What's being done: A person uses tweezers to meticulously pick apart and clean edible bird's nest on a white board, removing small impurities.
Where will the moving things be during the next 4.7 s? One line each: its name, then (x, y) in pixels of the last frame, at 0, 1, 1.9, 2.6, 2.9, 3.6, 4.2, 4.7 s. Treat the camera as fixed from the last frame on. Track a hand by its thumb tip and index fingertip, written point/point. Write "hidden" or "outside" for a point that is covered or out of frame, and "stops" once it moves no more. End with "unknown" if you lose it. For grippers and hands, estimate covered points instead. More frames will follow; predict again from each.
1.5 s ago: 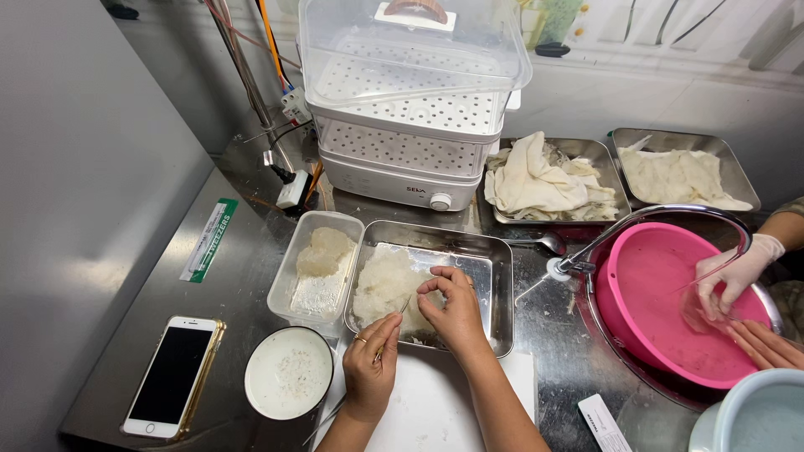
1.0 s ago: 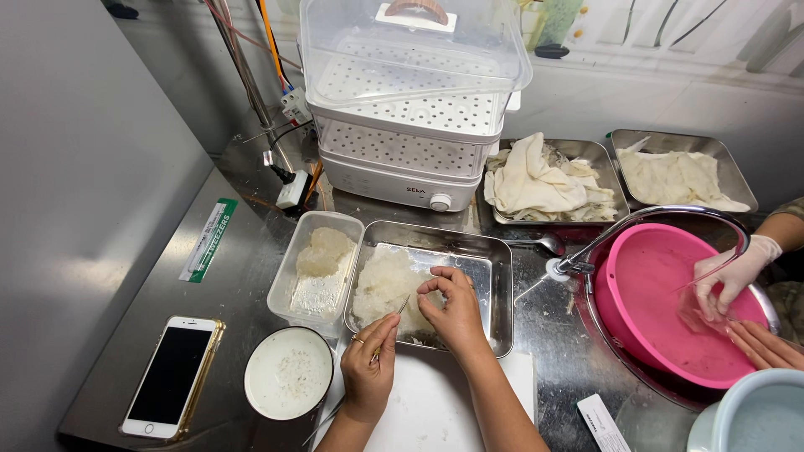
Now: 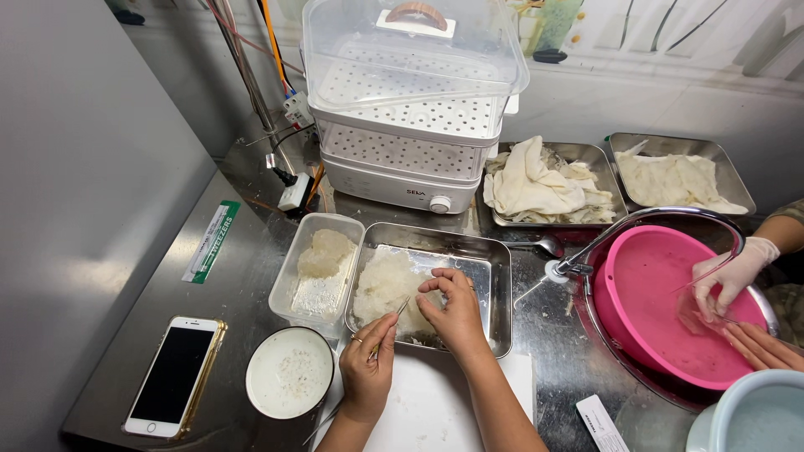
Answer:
metal tweezers with yellow band: (386, 333) (389, 331) (380, 333) (329, 376) (344, 376) (349, 383) (276, 411) (295, 427)
left hand: (391, 331)/(394, 316) (393, 330)/(397, 316) (385, 331)/(390, 317) (325, 380)/(331, 368) (341, 383)/(347, 370) (342, 390)/(349, 377) (281, 428)/(276, 411) (295, 447)/(293, 432)
right hand: (419, 298)/(422, 292) (421, 299)/(421, 292) (419, 300)/(416, 289) (405, 316)/(397, 307) (387, 357)/(387, 334) (396, 351)/(398, 354) (446, 306)/(442, 308) (445, 303)/(441, 297)

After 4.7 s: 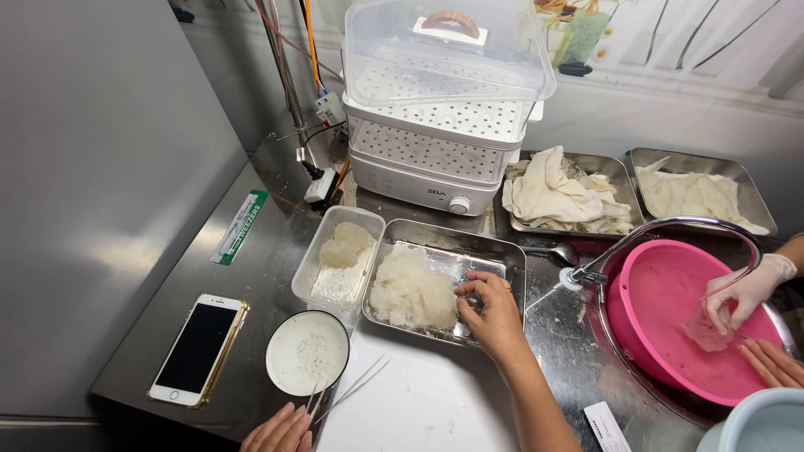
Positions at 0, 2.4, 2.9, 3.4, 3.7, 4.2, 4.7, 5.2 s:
metal tweezers with yellow band: (309, 409) hidden (330, 387) (284, 366) (292, 346) (390, 312) (401, 314) (411, 319)
left hand: (307, 429)/(306, 414) (142, 428)/(150, 385) (323, 396)/(333, 377) (279, 371)/(287, 355) (297, 348)/(299, 334) (398, 312)/(403, 299) (409, 313)/(411, 299) (417, 319)/(421, 307)

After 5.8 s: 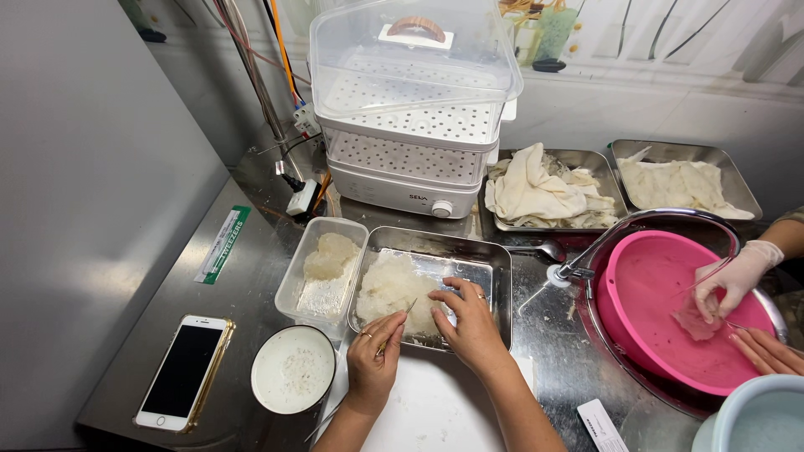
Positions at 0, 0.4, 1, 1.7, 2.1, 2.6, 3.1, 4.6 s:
metal tweezers with yellow band: (394, 329) (395, 328) (391, 325) (376, 337) (291, 398) (361, 375) (398, 326) (407, 324)
left hand: (399, 328)/(404, 316) (400, 328)/(405, 316) (394, 327)/(398, 315) (380, 339)/(385, 328) (299, 396)/(299, 385) (368, 377)/(367, 364) (402, 322)/(407, 309) (410, 323)/(416, 311)

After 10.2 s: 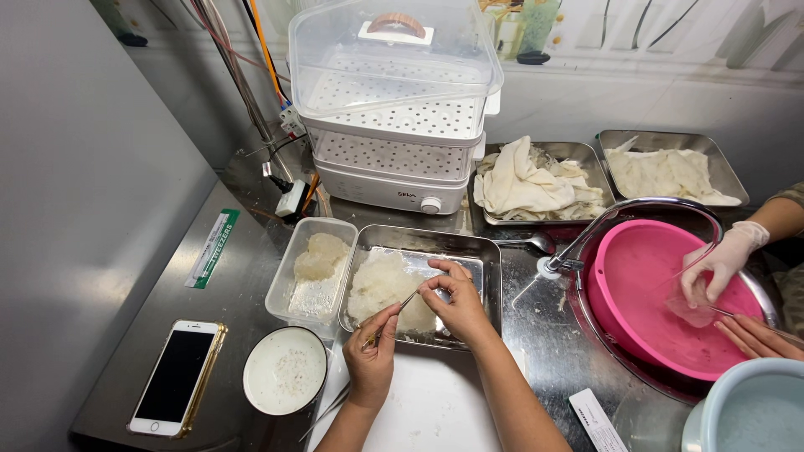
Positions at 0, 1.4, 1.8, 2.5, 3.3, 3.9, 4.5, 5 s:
metal tweezers with yellow band: (392, 315) (383, 329) (382, 329) (363, 339) (285, 426) (371, 381) (389, 341) (395, 338)
left hand: (393, 319)/(397, 306) (379, 343)/(382, 330) (381, 343)/(383, 331) (362, 350)/(366, 335) (279, 441)/(284, 427) (377, 385)/(381, 372) (395, 341)/(401, 328) (402, 339)/(407, 327)
right hand: (422, 290)/(421, 293) (413, 298)/(412, 304) (414, 296)/(411, 303) (419, 299)/(417, 304) (436, 297)/(435, 288) (428, 304)/(427, 286) (445, 294)/(434, 289) (441, 295)/(432, 291)

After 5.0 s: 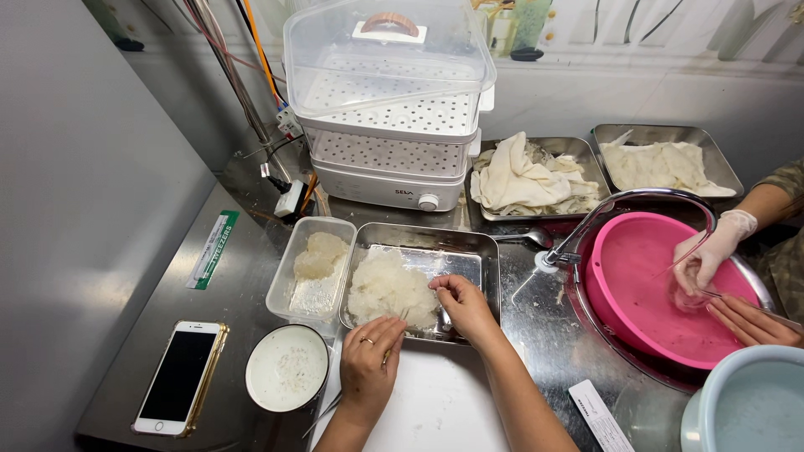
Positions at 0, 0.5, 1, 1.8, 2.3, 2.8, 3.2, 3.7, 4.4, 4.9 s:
metal tweezers with yellow band: (394, 334) (395, 333) (391, 328) (396, 323) (385, 336) (392, 342) (382, 338) (384, 320) (407, 330) (407, 336)
left hand: (401, 335)/(406, 323) (400, 330)/(404, 318) (396, 327)/(400, 316) (397, 325)/(402, 313) (388, 335)/(391, 323) (397, 342)/(403, 331) (389, 334)/(393, 321) (391, 319)/(395, 306) (411, 331)/(416, 318) (410, 334)/(417, 323)

